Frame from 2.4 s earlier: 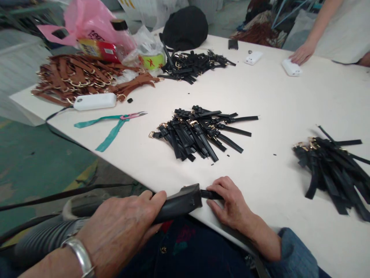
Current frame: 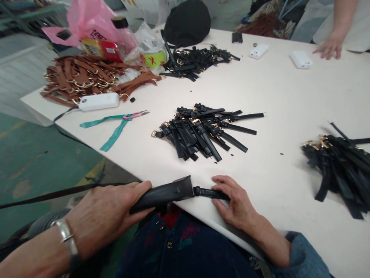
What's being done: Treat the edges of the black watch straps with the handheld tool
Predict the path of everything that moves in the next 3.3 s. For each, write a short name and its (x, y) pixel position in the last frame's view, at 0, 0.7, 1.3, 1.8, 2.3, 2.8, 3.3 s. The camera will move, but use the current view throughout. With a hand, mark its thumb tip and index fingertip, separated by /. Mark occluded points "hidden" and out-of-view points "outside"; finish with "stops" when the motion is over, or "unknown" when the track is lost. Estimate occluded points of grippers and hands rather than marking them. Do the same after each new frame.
black handheld trimming tool with hose: (159, 196) (158, 200) (157, 203) (167, 207) (160, 205) (171, 194) (162, 204)
black watch strap with gold buckle: (216, 195) (214, 195) (209, 199) (214, 197) (212, 198) (213, 197) (214, 195)
right hand: (218, 200)/(212, 190) (212, 198)/(207, 191) (215, 202)/(208, 204) (214, 201)/(210, 201) (213, 202)/(209, 204) (214, 203)/(209, 203) (218, 202)/(212, 191)

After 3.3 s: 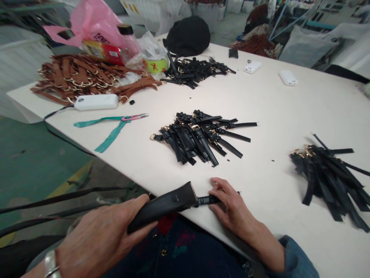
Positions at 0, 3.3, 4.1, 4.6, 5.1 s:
black handheld trimming tool with hose: (162, 207) (149, 208) (159, 190) (150, 183) (150, 199)
black watch strap with gold buckle: (213, 199) (313, 191) stops
left hand: (156, 220)/(149, 217) (140, 222)/(136, 221) (158, 200)/(150, 196) (146, 193)/(138, 190) (144, 211)/(138, 210)
right hand: (216, 206)/(210, 195) (190, 191)/(185, 180) (200, 192)/(196, 181) (201, 190)/(197, 185) (199, 197)/(196, 193)

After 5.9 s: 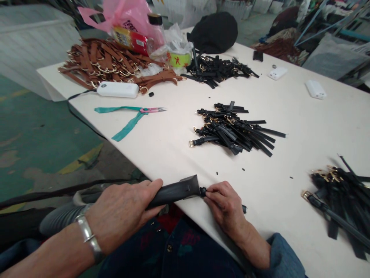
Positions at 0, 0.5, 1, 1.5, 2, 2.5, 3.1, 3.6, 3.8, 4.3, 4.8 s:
black handheld trimming tool with hose: (165, 196) (166, 194) (168, 193) (171, 193) (173, 193) (180, 189) (180, 187) (175, 194) (179, 193) (181, 191) (184, 201)
black watch strap with gold buckle: (214, 197) (213, 197) (215, 196) (215, 197) (222, 196) (222, 197) (223, 196) (223, 196) (224, 196) (224, 197) (227, 198)
right hand: (209, 198)/(204, 198) (209, 194)/(207, 196) (209, 193)/(207, 196) (207, 183)/(205, 188) (219, 199)/(218, 186) (221, 200)/(216, 191) (220, 200)/(216, 191) (221, 202)/(218, 191) (222, 202)/(217, 192) (221, 201)/(217, 192) (224, 204)/(219, 193)

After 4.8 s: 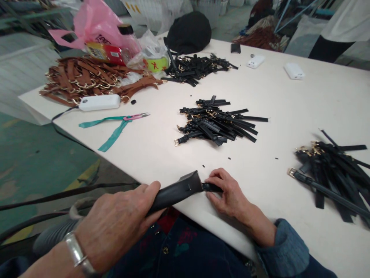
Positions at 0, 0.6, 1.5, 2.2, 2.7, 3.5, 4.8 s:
black handheld trimming tool with hose: (169, 196) (179, 192) (183, 189) (177, 195) (162, 185) (167, 186) (163, 188)
left hand: (162, 204)/(155, 198) (171, 195)/(173, 193) (176, 194)/(175, 189) (170, 202)/(167, 196) (158, 192)/(149, 190) (163, 196)/(152, 196) (160, 199)/(151, 196)
right hand: (212, 194)/(205, 184) (217, 192)/(209, 185) (218, 192)/(211, 183) (217, 193)/(210, 186) (216, 193)/(209, 185) (213, 193)/(209, 184) (201, 191)/(200, 181)

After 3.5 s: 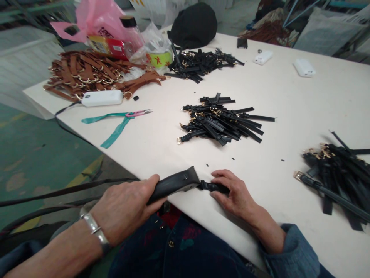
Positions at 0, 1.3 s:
black watch strap with gold buckle: (218, 188) (210, 188)
right hand: (215, 194)/(211, 185) (203, 191)/(202, 182)

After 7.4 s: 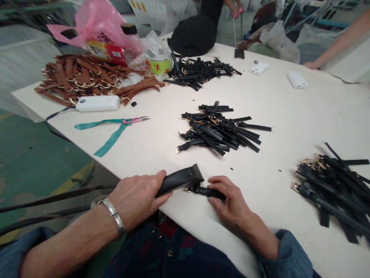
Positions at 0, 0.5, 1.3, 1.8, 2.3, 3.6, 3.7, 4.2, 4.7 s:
black handheld trimming tool with hose: (172, 181) (160, 193) (158, 194) (160, 196) (160, 195) (165, 195) (170, 187) (162, 198) (161, 202)
left hand: (170, 192)/(160, 187) (155, 205)/(146, 201) (156, 206)/(148, 200) (154, 206)/(149, 200) (156, 205)/(149, 201) (161, 205)/(152, 200) (166, 199)/(157, 194) (158, 208)/(148, 204) (158, 211)/(148, 208)
right hand: (214, 199)/(207, 189) (207, 195)/(201, 187) (199, 192)/(199, 195) (199, 184)/(199, 185) (202, 190)/(196, 185) (205, 189)/(199, 186) (206, 189)/(200, 185) (207, 191)/(202, 186) (204, 196)/(197, 187)

